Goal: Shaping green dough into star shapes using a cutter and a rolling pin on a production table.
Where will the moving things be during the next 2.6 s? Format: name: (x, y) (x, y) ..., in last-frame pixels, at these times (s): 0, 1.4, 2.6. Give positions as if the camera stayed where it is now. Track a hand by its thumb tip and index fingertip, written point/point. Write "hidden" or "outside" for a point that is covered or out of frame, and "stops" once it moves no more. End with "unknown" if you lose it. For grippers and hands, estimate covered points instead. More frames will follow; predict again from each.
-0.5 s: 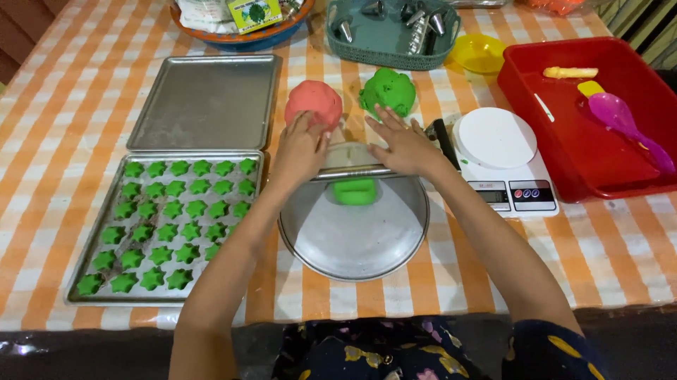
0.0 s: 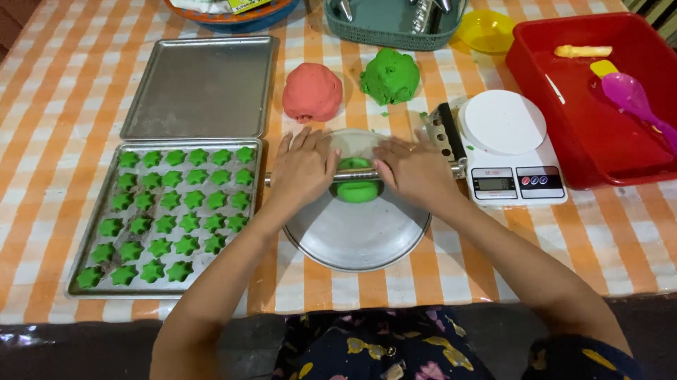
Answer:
steel rolling pin: (364, 173) (368, 199) (363, 163)
left hand: (336, 152)/(329, 143) (315, 225)/(320, 200) (326, 118)/(316, 101)
right hand: (372, 162)/(375, 151) (378, 206)/(384, 195) (365, 108)/(375, 85)

